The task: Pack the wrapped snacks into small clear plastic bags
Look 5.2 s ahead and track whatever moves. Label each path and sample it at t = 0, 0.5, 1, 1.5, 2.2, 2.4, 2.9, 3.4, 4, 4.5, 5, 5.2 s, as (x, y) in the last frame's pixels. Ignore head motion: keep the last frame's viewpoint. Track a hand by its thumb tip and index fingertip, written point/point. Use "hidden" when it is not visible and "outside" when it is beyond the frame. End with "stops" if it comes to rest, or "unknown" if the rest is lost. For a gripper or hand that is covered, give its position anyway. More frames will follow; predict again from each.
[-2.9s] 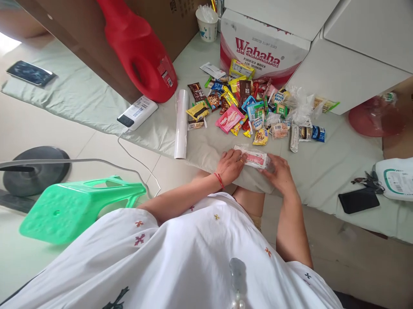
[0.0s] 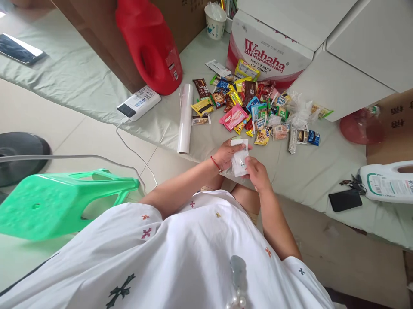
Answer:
white and pink snack packet in clear wrap: (240, 159) (236, 160) (237, 158) (243, 157) (243, 163) (247, 163) (305, 183) (366, 131) (357, 132) stops
clear plastic sheet: (301, 112) (301, 112) (301, 112) (301, 112) (301, 112) (301, 112) (301, 112) (301, 112) (301, 112) (300, 111) (303, 117) (286, 150)
left hand: (249, 146)/(247, 146) (245, 142)/(246, 138) (237, 129)/(242, 137) (243, 141)/(244, 135) (249, 147)/(246, 149) (252, 145)/(249, 149) (227, 151)/(227, 148) (219, 154)/(222, 154) (214, 152)/(218, 156) (216, 153)/(219, 157) (216, 152)/(220, 154) (223, 157)/(226, 161)
right hand: (243, 158)/(241, 162) (242, 165)/(236, 165) (240, 167)/(239, 160) (249, 165)/(243, 165) (257, 165)/(252, 166) (246, 175)/(251, 161) (314, 181)/(319, 184) (361, 140)/(358, 143) (301, 165)/(300, 167) (312, 102)/(311, 103) (316, 114)/(319, 118) (299, 146)/(299, 151)

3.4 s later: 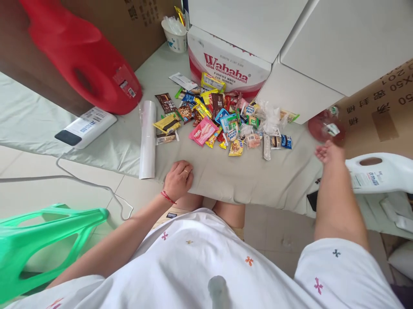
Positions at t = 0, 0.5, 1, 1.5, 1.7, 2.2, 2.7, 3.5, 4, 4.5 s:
clear plastic sheet: (272, 118) (272, 118) (269, 118) (270, 126) (258, 162) (244, 194) (234, 202) (221, 197) (216, 189) (227, 188)
left hand: (192, 172)/(196, 171) (187, 171)/(191, 174) (189, 172)/(194, 174) (189, 170)/(194, 172) (193, 177)/(197, 181) (230, 187)/(230, 192) (222, 206)/(216, 205) (188, 186)/(185, 189) (201, 178)/(198, 179) (208, 166)/(204, 163)
right hand: (327, 140)/(324, 143) (278, 172)/(278, 173) (279, 109)/(278, 109) (281, 122)/(284, 126) (269, 157)/(270, 161) (258, 196)/(261, 194) (263, 198)/(261, 198) (258, 196)/(261, 199) (234, 185)/(235, 182) (251, 195)/(247, 200)

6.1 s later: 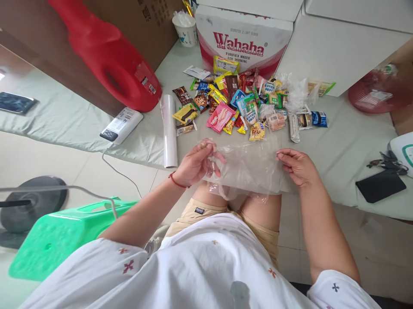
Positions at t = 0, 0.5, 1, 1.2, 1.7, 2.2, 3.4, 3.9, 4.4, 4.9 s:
clear plastic sheet: (247, 168) (256, 163) (250, 167) (266, 174) (294, 196) (326, 211) (255, 176) (276, 162) (291, 156) (288, 179)
left hand: (215, 146)/(212, 150) (223, 171)/(229, 176) (204, 155)/(204, 155) (214, 147)/(208, 141) (281, 197)/(270, 209) (264, 200)/(250, 203) (216, 162)/(214, 165) (235, 148)/(235, 148) (239, 147)/(236, 144) (266, 146)/(253, 153)
right hand: (277, 156)/(277, 153) (287, 115)/(289, 115) (237, 132)/(233, 134) (251, 126)/(247, 126) (280, 134)/(274, 131) (304, 149)/(300, 145) (290, 168)/(291, 168) (333, 145)/(320, 145) (296, 175)/(294, 173) (246, 176)/(241, 174)

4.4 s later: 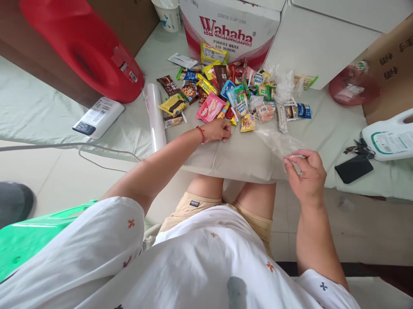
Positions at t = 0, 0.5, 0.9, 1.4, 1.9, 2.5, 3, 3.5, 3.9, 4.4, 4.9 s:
clear plastic sheet: (281, 144) (278, 167) (279, 180) (264, 150) (254, 160) (247, 159) (254, 156) (245, 158) (242, 159) (250, 157) (247, 154)
left hand: (231, 139)/(228, 136) (257, 136)/(245, 143) (273, 165)/(271, 159) (235, 119)/(235, 124) (232, 123)/(227, 128) (226, 134)/(227, 134) (222, 140)/(220, 136) (229, 151)/(220, 149) (226, 154)/(221, 150) (223, 146)/(220, 147) (222, 149)/(221, 146)
right hand: (286, 162)/(284, 160) (240, 167)/(234, 165) (232, 177)/(225, 170) (237, 172)/(231, 168) (221, 186)/(216, 186) (217, 181)/(214, 183) (236, 186)/(230, 181) (207, 209)/(205, 213) (261, 148)/(268, 139) (279, 130)/(281, 134) (244, 153)/(240, 149)

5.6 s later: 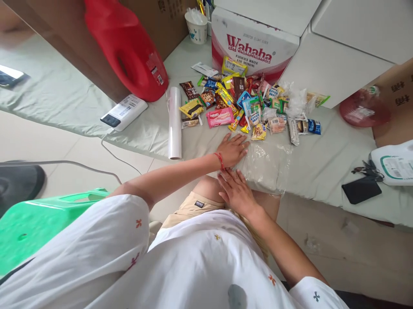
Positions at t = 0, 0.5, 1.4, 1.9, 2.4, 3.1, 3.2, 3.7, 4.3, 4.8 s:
clear plastic sheet: (263, 167) (250, 168) (244, 167) (248, 167) (252, 168) (254, 168) (255, 166) (255, 168) (251, 167) (251, 168)
bunch of red and yellow snack sticks: (240, 121) (240, 121) (246, 128) (257, 130) (253, 144) (249, 165) (254, 163) (255, 164) (257, 160) (257, 159)
blue biscuit packet: (243, 100) (243, 100) (249, 100) (239, 107) (243, 117) stops
right hand: (221, 192)/(216, 177) (252, 121)/(254, 116) (242, 120)/(257, 113) (248, 115)/(250, 118) unknown

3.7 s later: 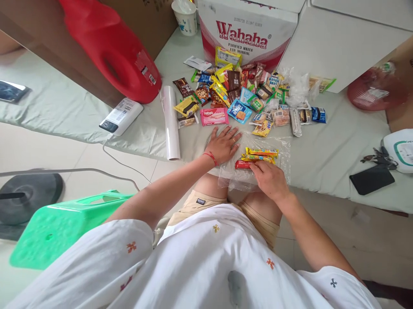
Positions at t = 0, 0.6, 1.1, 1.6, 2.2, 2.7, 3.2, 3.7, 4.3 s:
clear plastic sheet: (256, 163) (252, 163) (252, 164) (251, 162) (256, 162) (254, 160) (254, 161) (259, 160) (270, 161)
bunch of red and yellow snack sticks: (256, 159) (257, 155) (257, 154) (282, 155) (256, 158) stops
left hand: (239, 145)/(242, 134) (239, 144)/(243, 134) (239, 144)/(244, 133) (239, 144)/(244, 134) (237, 136)/(243, 130) (226, 138)/(240, 133) (220, 138)/(235, 133) (230, 127)/(234, 129) (277, 136)/(277, 136)
right hand: (255, 170)/(249, 164) (259, 163)/(260, 151) (260, 162)/(266, 155) (273, 159)/(281, 161) (232, 173)/(246, 161) (223, 180)/(219, 176) (224, 182)/(217, 173) (235, 187)/(233, 183) (268, 193)/(267, 192)

